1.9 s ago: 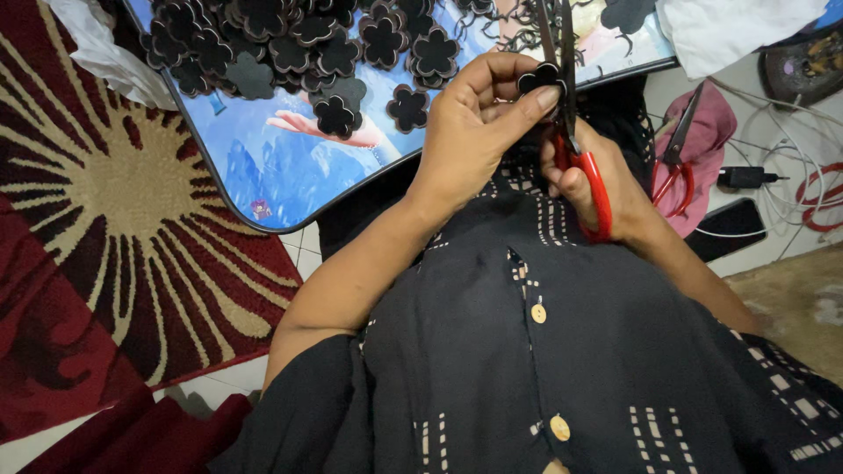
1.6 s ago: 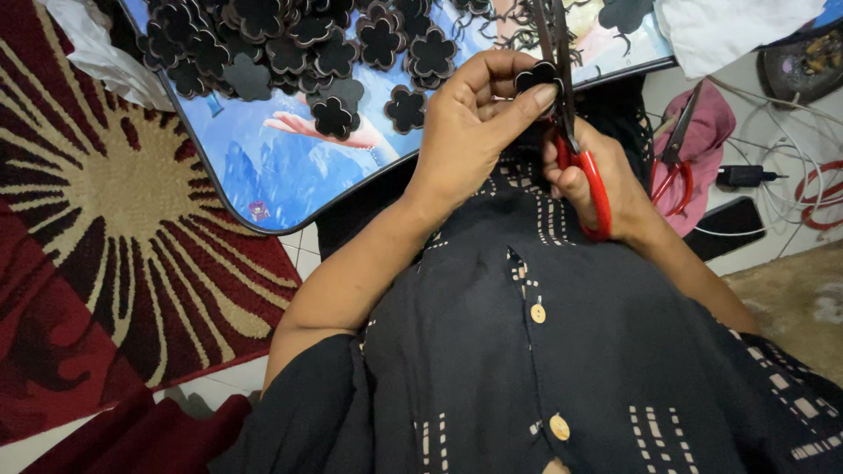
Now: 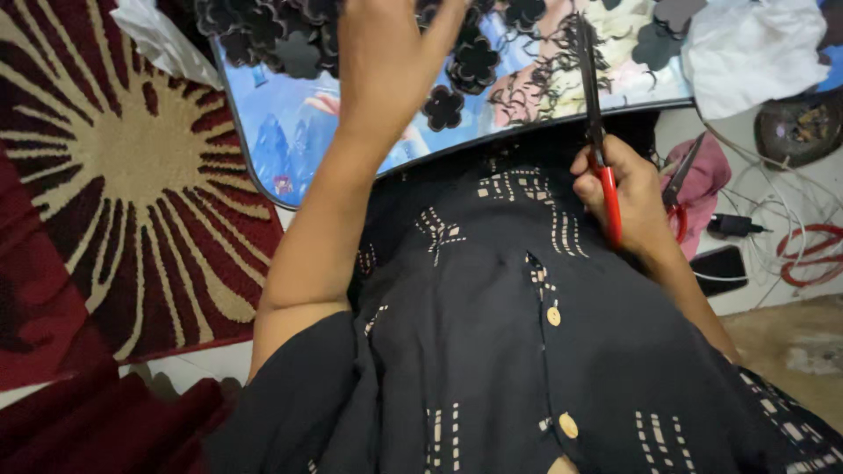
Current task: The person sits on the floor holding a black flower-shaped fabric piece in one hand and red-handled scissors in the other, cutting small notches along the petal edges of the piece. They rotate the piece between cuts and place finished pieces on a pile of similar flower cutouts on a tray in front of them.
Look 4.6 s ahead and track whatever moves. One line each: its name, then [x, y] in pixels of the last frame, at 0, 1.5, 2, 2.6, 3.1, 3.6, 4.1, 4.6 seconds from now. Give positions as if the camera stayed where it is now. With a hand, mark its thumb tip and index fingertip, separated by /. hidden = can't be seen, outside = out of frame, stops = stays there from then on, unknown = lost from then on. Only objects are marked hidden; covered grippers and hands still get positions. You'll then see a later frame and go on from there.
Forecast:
red-handled scissors: [598, 147] [583, 167] stops
left hand: [462, 6]/outside [543, 119]/[540, 98] [545, 123]/[539, 96] [545, 122]/[540, 95] [547, 122]/[542, 98] [543, 119]/[538, 89] stops
right hand: [573, 179]/[582, 173] [575, 212]/[543, 157] [563, 203]/[543, 167] [566, 207]/[542, 163] [566, 199]/[550, 176] [570, 205]/[547, 174] [565, 200]/[548, 167] [567, 201]/[556, 183]

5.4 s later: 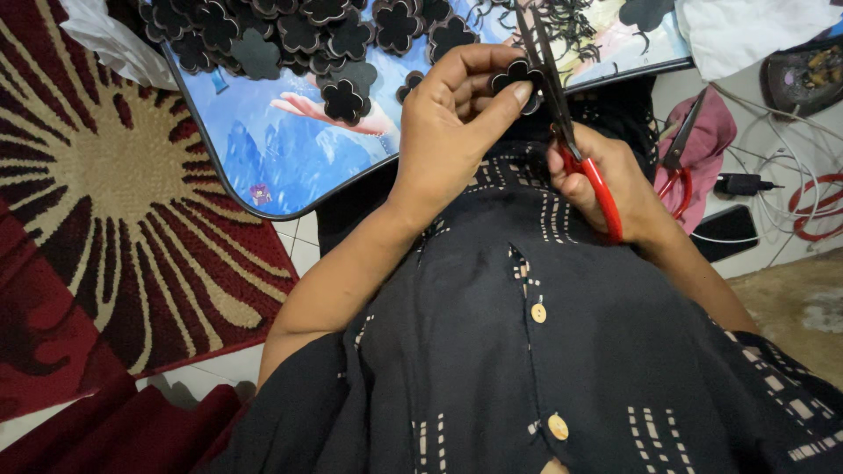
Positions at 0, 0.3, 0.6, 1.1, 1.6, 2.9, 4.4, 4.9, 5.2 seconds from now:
left hand: [521, 92]/[516, 57] [521, 89]/[514, 54] [528, 94]/[519, 61] [532, 102]/[524, 61] [526, 98]/[516, 57] [512, 88]/[498, 49] [529, 92]/[531, 59] [523, 92]/[524, 59] [517, 90]/[516, 53]
right hand: [567, 184]/[560, 172] [566, 186]/[558, 171] [568, 189]/[539, 134] [571, 184]/[535, 132] [572, 183]/[545, 140] [571, 187]/[565, 166] [568, 176]/[553, 146] [568, 177]/[561, 158] [568, 179]/[567, 162]

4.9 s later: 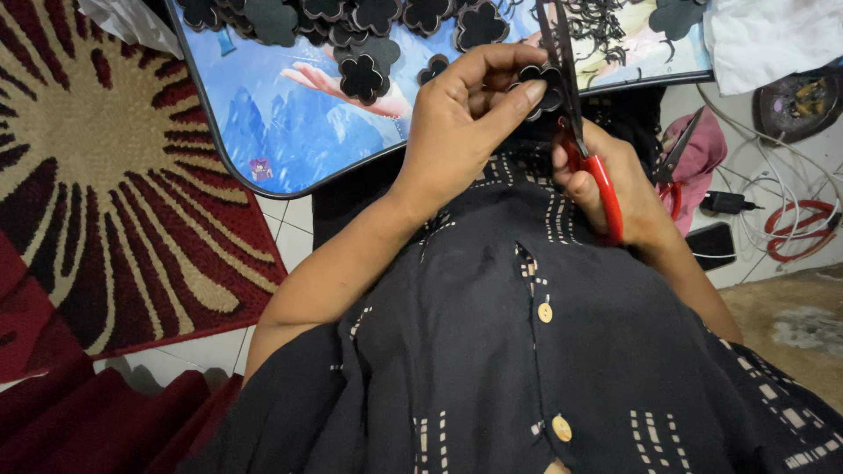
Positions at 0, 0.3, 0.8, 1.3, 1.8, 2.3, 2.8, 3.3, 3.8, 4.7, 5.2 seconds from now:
black flower-shaped fabric piece: [537, 90] [530, 84] [524, 74] [542, 92] [548, 97] [547, 96] [532, 91] [527, 73] [530, 67] [524, 66] [520, 73]
left hand: [535, 92]/[539, 59] [529, 90]/[533, 52] [521, 83]/[521, 41] [535, 94]/[536, 67] [543, 104]/[544, 73] [544, 103]/[543, 71] [530, 92]/[535, 63] [520, 77]/[517, 55] [520, 80]/[517, 58] [524, 86]/[525, 46] [521, 79]/[520, 53]
right hand: [573, 181]/[562, 163] [573, 182]/[566, 168] [580, 178]/[570, 168] [579, 190]/[550, 144] [572, 183]/[555, 158] [571, 181]/[559, 162] [575, 178]/[567, 163] [576, 178]/[555, 150] [570, 178]/[544, 147] [557, 175]/[536, 127] [552, 179]/[535, 137]

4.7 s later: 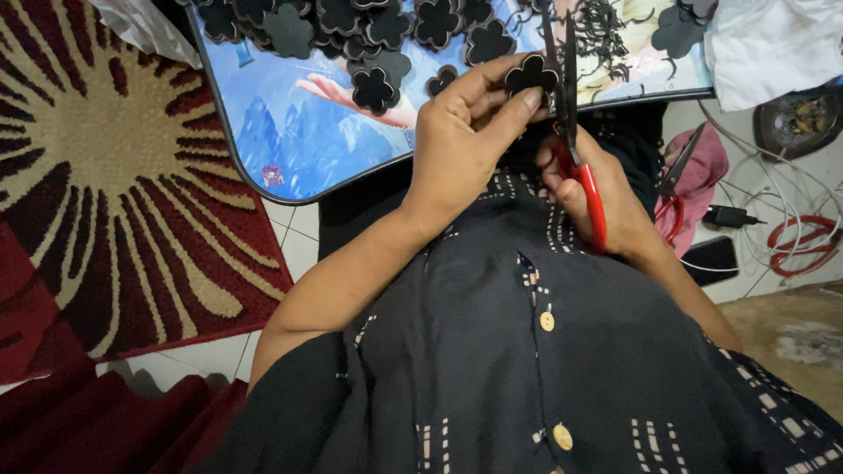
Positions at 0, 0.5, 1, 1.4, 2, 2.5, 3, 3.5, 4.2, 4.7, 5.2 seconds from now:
black flower-shaped fabric piece: [531, 80] [527, 87] [537, 98] [539, 103] [549, 107] [546, 106] [539, 104] [526, 94] [535, 103] [534, 99] [530, 90]
left hand: [530, 100]/[532, 60] [528, 92]/[527, 67] [536, 104]/[537, 76] [541, 110]/[537, 84] [552, 112]/[552, 92] [549, 112]/[549, 87] [544, 110]/[543, 81] [533, 100]/[534, 78] [546, 107]/[542, 82] [546, 106]/[542, 75] [540, 100]/[533, 61]
right hand: [562, 188]/[542, 139] [557, 191]/[541, 149] [566, 201]/[537, 143] [565, 198]/[544, 159] [568, 197]/[550, 156] [569, 197]/[556, 165] [571, 193]/[564, 176] [564, 195]/[567, 181] [574, 194]/[552, 161] [571, 190]/[560, 164] [568, 192]/[567, 175]

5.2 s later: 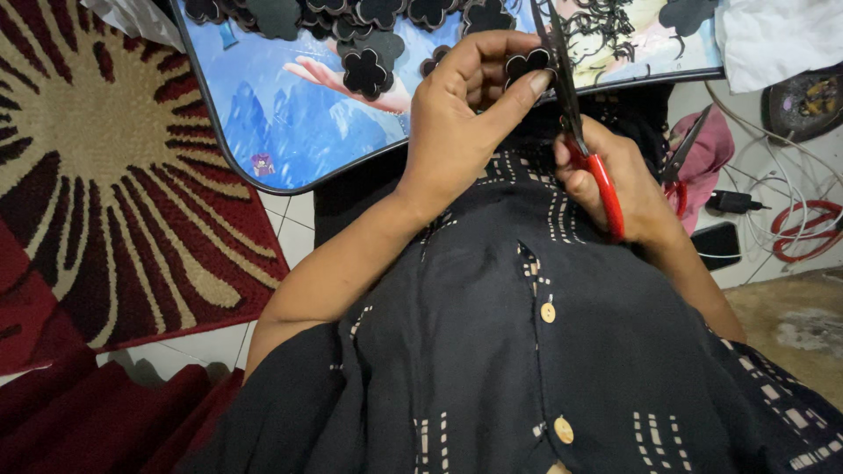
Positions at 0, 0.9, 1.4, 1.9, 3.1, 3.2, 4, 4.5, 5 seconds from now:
red-handled scissors: [580, 140] [579, 143] [584, 141] [579, 140] [589, 136] [599, 124] [592, 109] [580, 113] [578, 113]
black flower-shaped fabric piece: [529, 72] [518, 58] [533, 81] [532, 79] [522, 67] [515, 41] outside [492, 44] [515, 53]
left hand: [539, 83]/[532, 42] [524, 68]/[515, 33] [536, 85]/[536, 59] [537, 88]/[534, 42] [522, 76]/[518, 34] [502, 54]/[502, 17] [412, 18]/outside [503, 52]/outside [514, 61]/[498, 25]
right hand: [568, 178]/[567, 161] [563, 181]/[572, 170] [574, 181]/[551, 145] [572, 181]/[552, 148] [571, 168]/[576, 159] [585, 154]/[577, 149] [579, 136]/[566, 132] [571, 143]/[557, 133] [569, 141]/[553, 134]

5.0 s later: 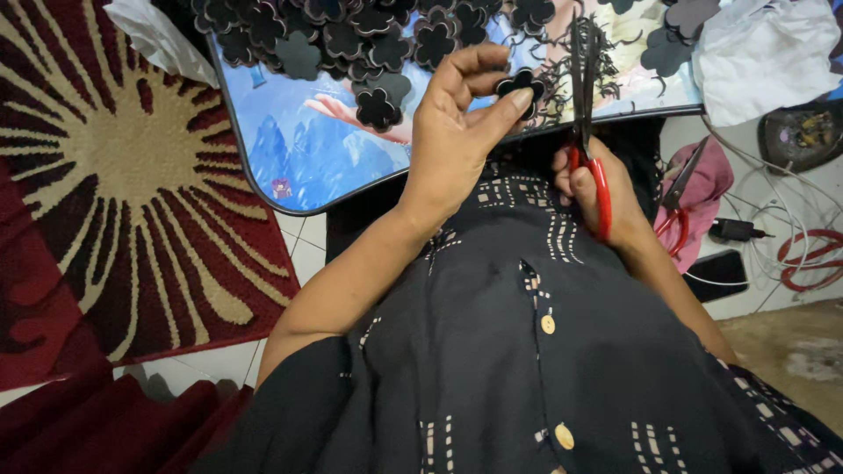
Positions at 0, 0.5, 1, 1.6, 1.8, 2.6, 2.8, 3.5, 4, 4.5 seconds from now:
red-handled scissors: [584, 145] [578, 165] [574, 167] [576, 169] [576, 169] [579, 169] [577, 169] [594, 155] [585, 162] [576, 164]
black flower-shaped fabric piece: [522, 91] [529, 98] [533, 105] [533, 107] [533, 104] [530, 101] [530, 101] [523, 94] [531, 102] [540, 110]
left hand: [520, 99]/[505, 66] [527, 108]/[514, 86] [534, 117]/[520, 88] [536, 116]/[526, 91] [536, 116]/[525, 89] [533, 112]/[522, 86] [533, 111]/[521, 86] [524, 101]/[520, 75] [528, 107]/[525, 84] [536, 116]/[533, 93]
right hand: [575, 171]/[559, 164] [566, 201]/[553, 170] [563, 202]/[556, 179] [565, 202]/[562, 189] [565, 203]/[558, 188] [573, 205]/[559, 186] [566, 204]/[561, 186] [598, 185]/[562, 173] [580, 199]/[555, 176] [566, 199]/[553, 178]

